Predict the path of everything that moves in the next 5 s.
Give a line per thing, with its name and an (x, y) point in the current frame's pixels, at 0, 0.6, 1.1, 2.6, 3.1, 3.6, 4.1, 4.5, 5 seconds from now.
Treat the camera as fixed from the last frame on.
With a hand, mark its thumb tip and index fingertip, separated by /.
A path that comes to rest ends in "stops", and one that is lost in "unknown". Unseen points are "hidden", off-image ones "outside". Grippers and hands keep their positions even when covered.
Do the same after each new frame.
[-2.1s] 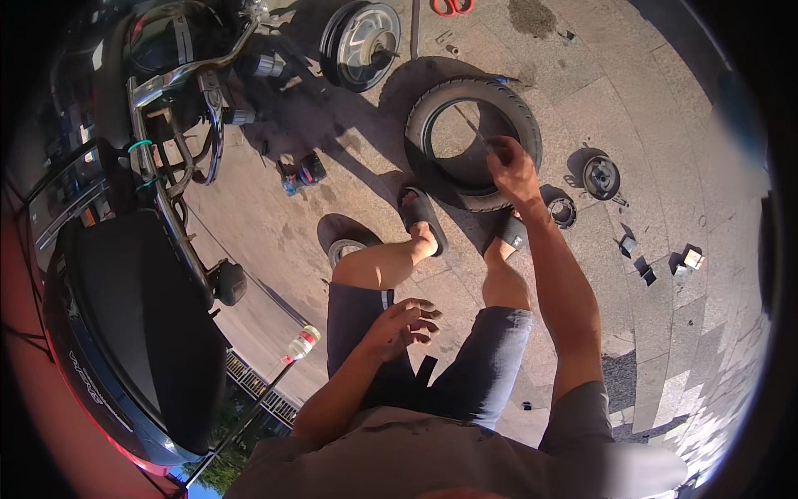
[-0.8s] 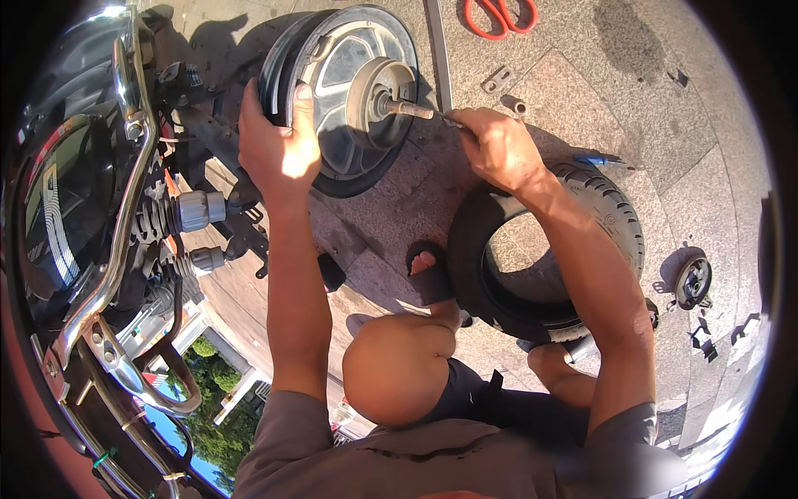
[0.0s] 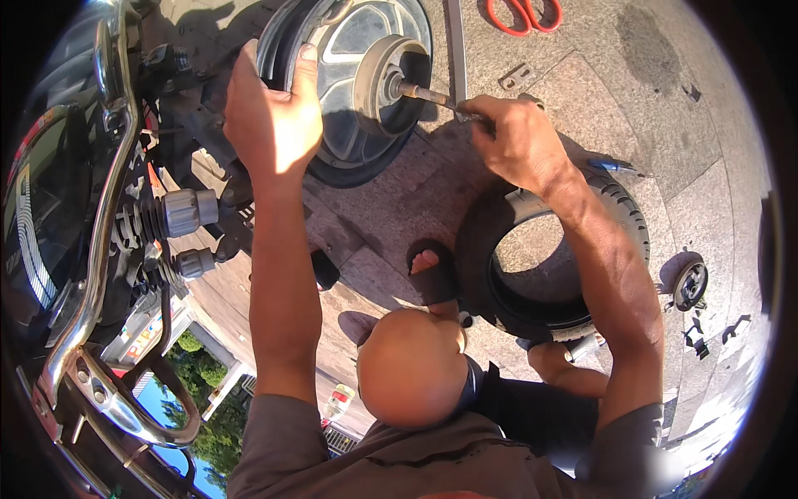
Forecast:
thin metal file: (451, 107) (448, 131) (454, 124) (461, 122) (460, 130) (456, 85) (452, 83) (451, 77) (450, 106)
left hand: (316, 50)/(264, 46) (342, 55)/(275, 42) (341, 55)/(270, 42) (332, 72)/(268, 59) (336, 68)/(267, 54) (335, 73)/(283, 55) (334, 64)/(279, 50) (329, 62)/(264, 50) (331, 64)/(270, 49)
right hand: (481, 126)/(468, 109) (480, 147)/(471, 129) (480, 146)/(468, 129) (489, 143)/(476, 121) (494, 149)/(479, 130) (491, 114)/(479, 92) (487, 115)/(469, 92) (487, 115)/(469, 89) (475, 134)/(459, 113)

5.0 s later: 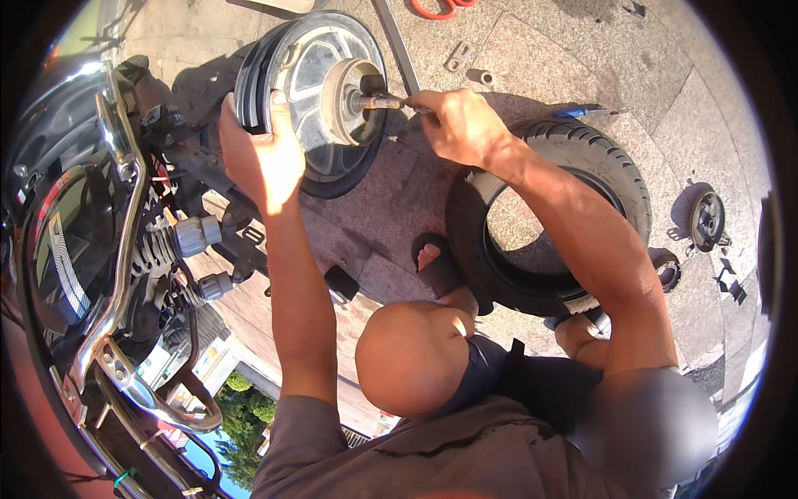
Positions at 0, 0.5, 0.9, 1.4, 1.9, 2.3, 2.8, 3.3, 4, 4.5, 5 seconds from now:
scooter hub motor wheel with black rim: (315, 102) (314, 102) (320, 102) (314, 86) (322, 71) (320, 72) (320, 73) (324, 72) (315, 70) (317, 74) (314, 82)
thin metal file: (401, 101) (397, 97) (390, 80) (393, 70) hidden hidden hidden hidden hidden hidden (371, 84)
left hand: (282, 94)/(236, 94) (282, 91)/(233, 94) (276, 94)/(225, 103) (269, 51)/(223, 59) (268, 7)/(235, 19) (267, 16)/(244, 7) (277, 13)/(245, 4) (277, 22)/(251, 15) (240, 57)/(232, 66) (251, 40)/(231, 46) (271, 35)/(224, 42)
right hand: (430, 119)/(413, 105) (427, 109)/(413, 95) (418, 96)/(406, 79) (416, 78)/(413, 70) (418, 46)/(412, 42) (410, 32)/(408, 26) (428, 55)/(426, 62) (415, 43)/(411, 39) (406, 44)/(402, 40) (419, 53)/(420, 60) (392, 93)/(381, 88)

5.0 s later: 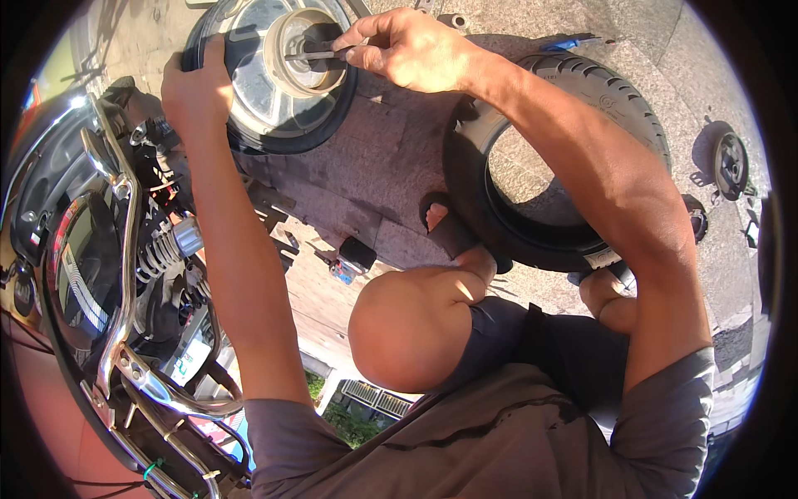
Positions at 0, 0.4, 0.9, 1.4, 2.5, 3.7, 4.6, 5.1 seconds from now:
scooter hub motor wheel with black rim: (277, 66) (282, 98) (285, 105) (286, 106) (286, 109) (286, 111) (282, 100) (283, 98)
thin metal file: (324, 55) (355, 120) (348, 141) (356, 115) (346, 144) (354, 143) (335, 111) (334, 115)
left hand: (219, 36)/(181, 54) (241, 124)/(201, 132) (246, 143)/(206, 151) (248, 147)/(208, 156) (250, 147)/(211, 156) (250, 157)/(211, 164) (244, 131)/(205, 141) (242, 128)/(203, 138)
right hand: (347, 59)/(338, 56) (384, 125)/(370, 115) (374, 147)/(364, 140) (394, 131)/(390, 124) (380, 158)/(378, 151) (381, 147)/(373, 140) (357, 116)/(344, 117) (356, 116)/(348, 116)

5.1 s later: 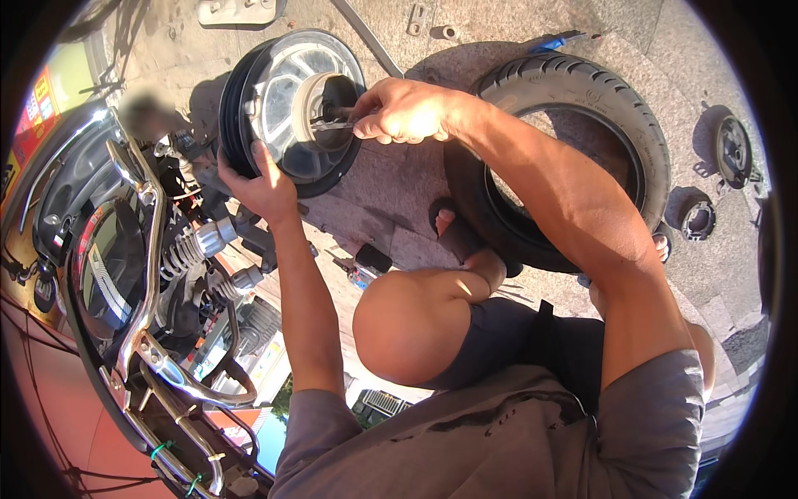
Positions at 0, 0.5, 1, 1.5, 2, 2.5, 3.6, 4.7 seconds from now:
scooter hub motor wheel with black rim: (294, 112) (295, 115) (294, 112) (293, 110) (279, 95) (271, 97) (268, 103) (271, 94)
thin metal file: (340, 126) (353, 146) (349, 96) (339, 125) (299, 53) (247, 71) hidden (272, 125)
left hand: (258, 140)/(223, 148) (261, 145)/(226, 153) (257, 135)/(222, 143) (252, 129)/(220, 143) (211, 83)/(203, 88) (201, 94)/(205, 97) (201, 100)/(201, 104) (212, 87)/(198, 92)
right hand: (360, 127)/(354, 127) (372, 149)/(355, 137) (368, 110)/(361, 103) (368, 134)/(346, 122) (336, 46)/(337, 47) (277, 76)/(282, 72) (272, 97)/(277, 91) (314, 127)/(318, 122)

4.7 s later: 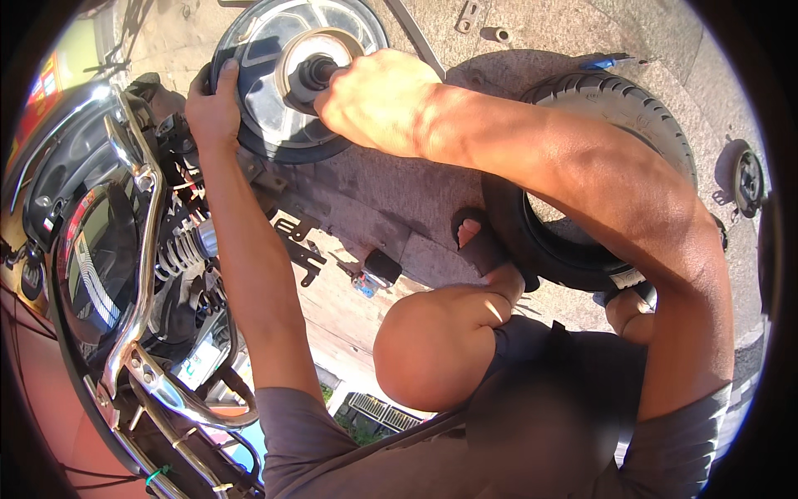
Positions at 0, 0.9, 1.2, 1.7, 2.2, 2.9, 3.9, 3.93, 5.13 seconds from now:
scooter hub motor wheel with black rim: (297, 77) (305, 79) (305, 80) (306, 78) (314, 81) (324, 81) (322, 82) (322, 82) (325, 90)
thin metal file: (305, 107) (359, 103) (369, 102) (378, 76) (390, 101) (393, 102) (380, 113) (379, 116) (380, 127)
left hand: (234, 61)/(215, 67) (236, 70)/(218, 74) (236, 72)/(217, 77) (243, 66)/(221, 73) (264, 70)/(228, 71) (282, 73)/(233, 77) (284, 75)/(232, 81) (284, 75)/(232, 80) (285, 95)/(234, 100)
right hand: (355, 115)/(358, 110) (397, 122)/(376, 108) (403, 120)/(395, 113) (419, 93)/(409, 84) (424, 120)/(420, 114) (425, 123)/(421, 118) (413, 129)/(413, 128) (414, 127)/(414, 126) (416, 142)/(413, 142)

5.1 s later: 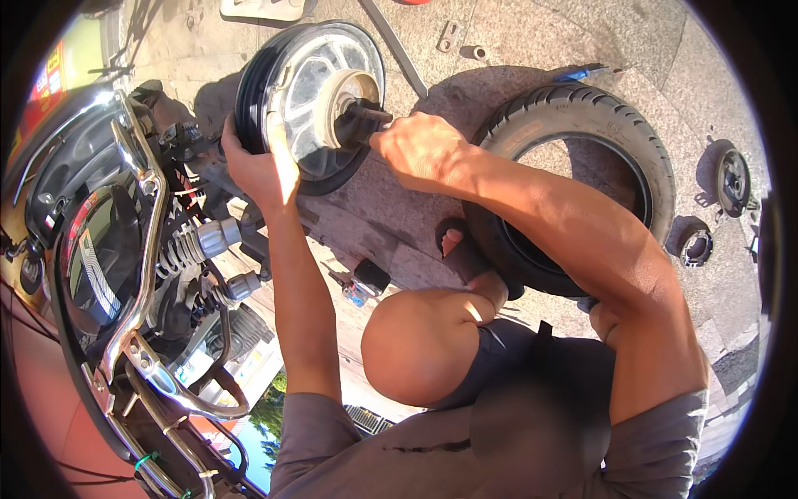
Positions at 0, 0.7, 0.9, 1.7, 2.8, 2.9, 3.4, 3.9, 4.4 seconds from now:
scooter hub motor wheel with black rim: (313, 107) (311, 108) (311, 107) (310, 106) (311, 103) (312, 100) (312, 97) (312, 91) (300, 81)
thin metal file: (363, 142) (373, 139) (367, 146) (372, 146) (384, 78) (392, 86) (370, 64) (384, 65) hidden
right hand: (395, 155)/(393, 156) (398, 148)/(397, 145) (391, 150)/(385, 146) (396, 151)/(387, 145) (414, 95)/(400, 84) (415, 93)/(402, 84) (397, 70)/(386, 62) (407, 72)/(398, 68) (357, 73)/(361, 70)

